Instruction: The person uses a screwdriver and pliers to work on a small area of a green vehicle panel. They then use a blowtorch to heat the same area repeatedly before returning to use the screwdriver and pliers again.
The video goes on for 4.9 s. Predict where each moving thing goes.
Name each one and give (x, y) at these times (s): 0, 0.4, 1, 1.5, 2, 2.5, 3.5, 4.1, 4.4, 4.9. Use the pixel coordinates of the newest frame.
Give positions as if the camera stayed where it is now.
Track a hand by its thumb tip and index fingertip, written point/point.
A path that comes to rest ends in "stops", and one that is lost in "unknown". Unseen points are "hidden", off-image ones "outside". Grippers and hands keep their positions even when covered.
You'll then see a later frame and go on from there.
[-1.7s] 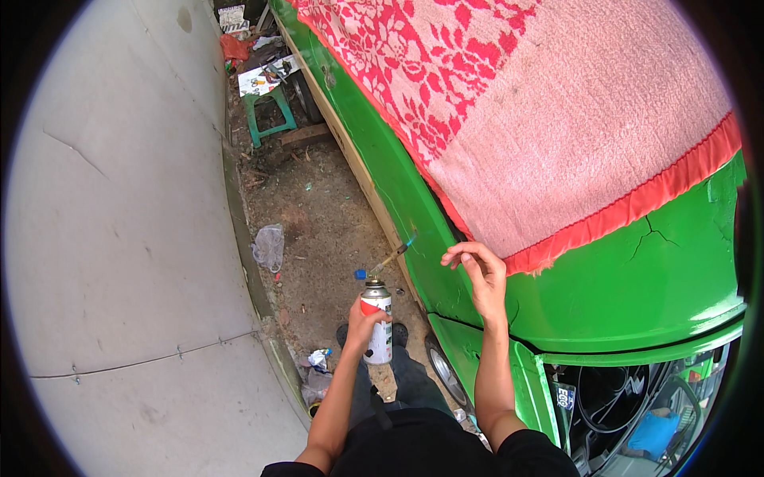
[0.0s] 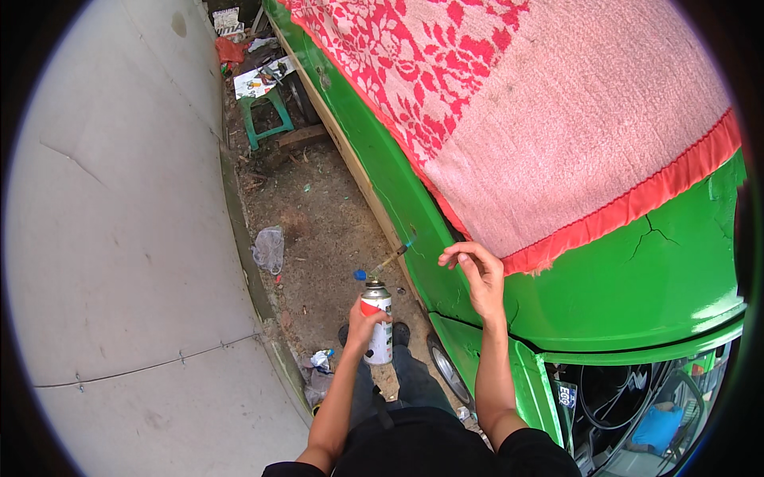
blowtorch with white gas canister: (377, 321) (378, 321) (370, 320) (363, 320) (309, 319) (282, 283) (261, 151) (268, 123) (275, 122) (275, 119)

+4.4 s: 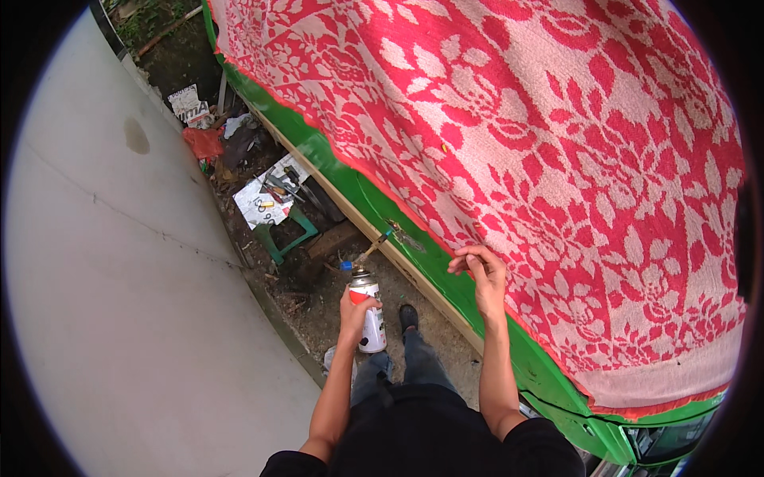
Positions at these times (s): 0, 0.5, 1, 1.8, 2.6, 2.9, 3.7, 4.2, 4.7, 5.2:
blowtorch with white gas canister: (368, 310) (366, 307) (367, 306) (372, 295) (368, 293) (367, 285) (355, 311) (357, 336) (347, 335) (336, 328)
left hand: (378, 303)/(367, 289) (378, 299)/(365, 285) (379, 299)/(367, 284) (387, 291)/(365, 274) (383, 293)/(361, 271) (381, 286)/(360, 268) (365, 302)/(355, 287) (360, 339)/(363, 322) (360, 332)/(342, 309) (350, 321)/(320, 304)
right hand: (469, 255)/(456, 252) (470, 255)/(458, 252) (468, 259)/(456, 255) (474, 257)/(461, 254) (471, 262)/(460, 258) (471, 263)/(460, 259) (471, 263)/(459, 259) (474, 266)/(463, 266) (455, 263)/(443, 261) (363, 302)/(371, 303)

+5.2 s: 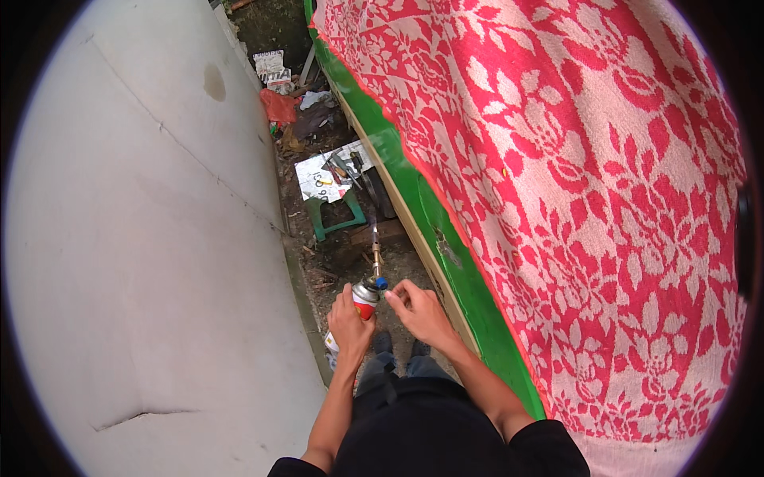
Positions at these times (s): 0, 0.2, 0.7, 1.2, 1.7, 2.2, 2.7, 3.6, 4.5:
blowtorch with white gas canister: (356, 312) (354, 316) (351, 319) (347, 316) (329, 335) (306, 324) (280, 279) (288, 206) (289, 201)
left hand: (370, 311)/(349, 285) (368, 317)/(353, 288) (363, 321)/(349, 293) (361, 316)/(339, 296) (347, 332)/(314, 316) (324, 316)/(297, 301) (294, 271)/(275, 264) (295, 199)/(288, 199) (297, 196)/(290, 193)
right hand: (389, 295)/(397, 299) (383, 293)/(400, 292) (385, 295)/(396, 304) (379, 303)/(385, 320) (433, 294)/(422, 319) (380, 281)/(379, 301) (346, 230)/(346, 246) (352, 180)/(354, 179) (334, 187)/(342, 182)

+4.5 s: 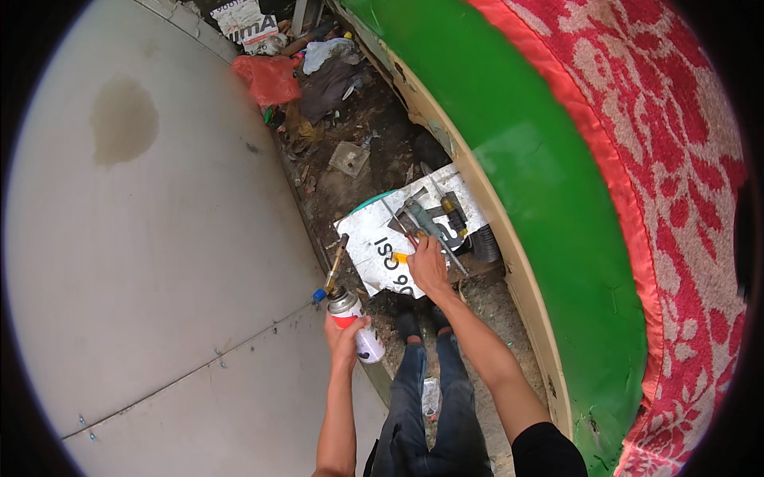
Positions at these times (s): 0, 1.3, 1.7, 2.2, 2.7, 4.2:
blowtorch with white gas canister: (353, 327) (366, 284) (374, 263) stops
red-handled screwdriver: (412, 237) (422, 249) (415, 249) (412, 253) (414, 260) (366, 430)
hammer with gray wrapped handle: (421, 218) (421, 218) (421, 218) (421, 218) (421, 218) (494, 344)
left hand: (367, 319)/(347, 304) (370, 277)/(350, 262) (380, 254)/(359, 254) (379, 257)/(357, 256) (375, 261)/(362, 253) (360, 408)/(367, 396)
right hand: (413, 254)/(424, 241) (421, 252)/(426, 256) (419, 259)/(426, 254) (416, 265)/(424, 254) (414, 268)/(420, 258) (489, 350)/(488, 333)

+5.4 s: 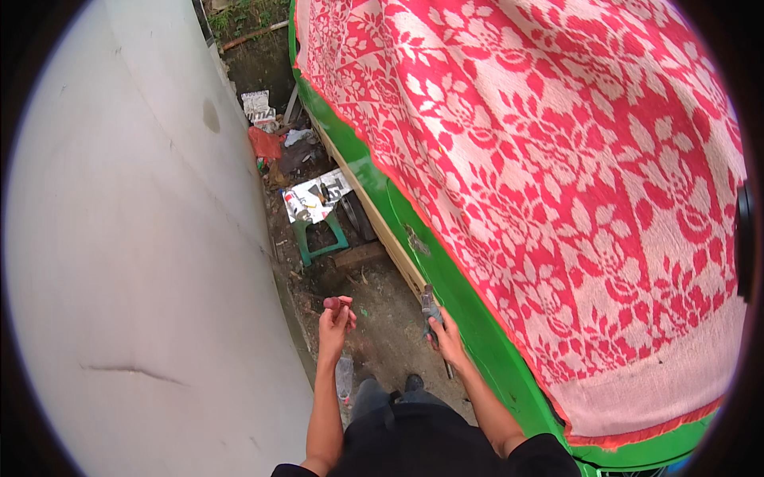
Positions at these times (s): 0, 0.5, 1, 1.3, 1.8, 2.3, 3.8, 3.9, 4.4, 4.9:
red-handled screwdriver: (333, 305) (372, 305) (390, 258) (388, 249) (398, 253) (401, 251) (401, 254) (402, 252) (398, 247) (375, 253)
hammer with gray wrapped handle: (432, 314) (446, 324) (443, 294) (442, 284) (427, 278) (413, 276) (411, 277) (411, 271) (422, 281) (428, 281)
left hand: (348, 306)/(351, 302) (385, 299)/(384, 293) (401, 253)/(402, 250) (400, 245)/(401, 243) (408, 247)/(405, 247) (412, 245)/(406, 245) (407, 255)/(407, 245) (406, 258)/(407, 246) (410, 240)/(408, 239) (381, 236)/(389, 249)
right hand: (431, 318)/(428, 314) (446, 327)/(441, 325) (442, 295)/(438, 292) (442, 285)/(439, 285) (421, 287)/(421, 273) (408, 282)/(414, 274) (404, 283)/(410, 273) (408, 280)/(414, 272) (416, 285)/(420, 278) (423, 284)/(427, 279)

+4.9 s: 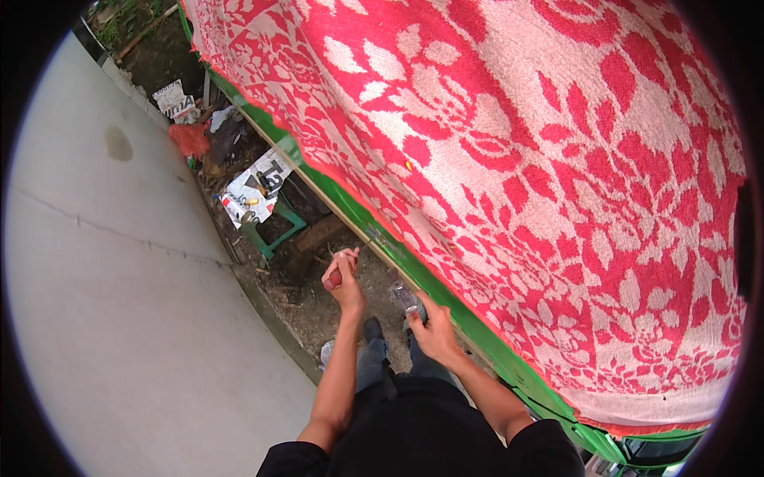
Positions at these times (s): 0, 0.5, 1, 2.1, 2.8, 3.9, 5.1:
red-handled screwdriver: (339, 274) (342, 256) (367, 262) (362, 263) (372, 271) (369, 282) (369, 279)
hammer with gray wrapped handle: (413, 308) (406, 309) (389, 313) (380, 307) (391, 314) (403, 318) (390, 297)
left hand: (341, 251)/(354, 264) (353, 237)/(360, 247) (380, 243)/(375, 252) (376, 249)/(373, 256) (384, 255)/(378, 262) (376, 262)/(375, 270) (378, 259)/(375, 266)
right hand: (407, 312)/(410, 300) (401, 316)/(404, 303) (386, 319)/(386, 302) (378, 316)/(382, 301) (384, 323)/(390, 308) (396, 325)/(400, 312) (385, 306)/(392, 293)

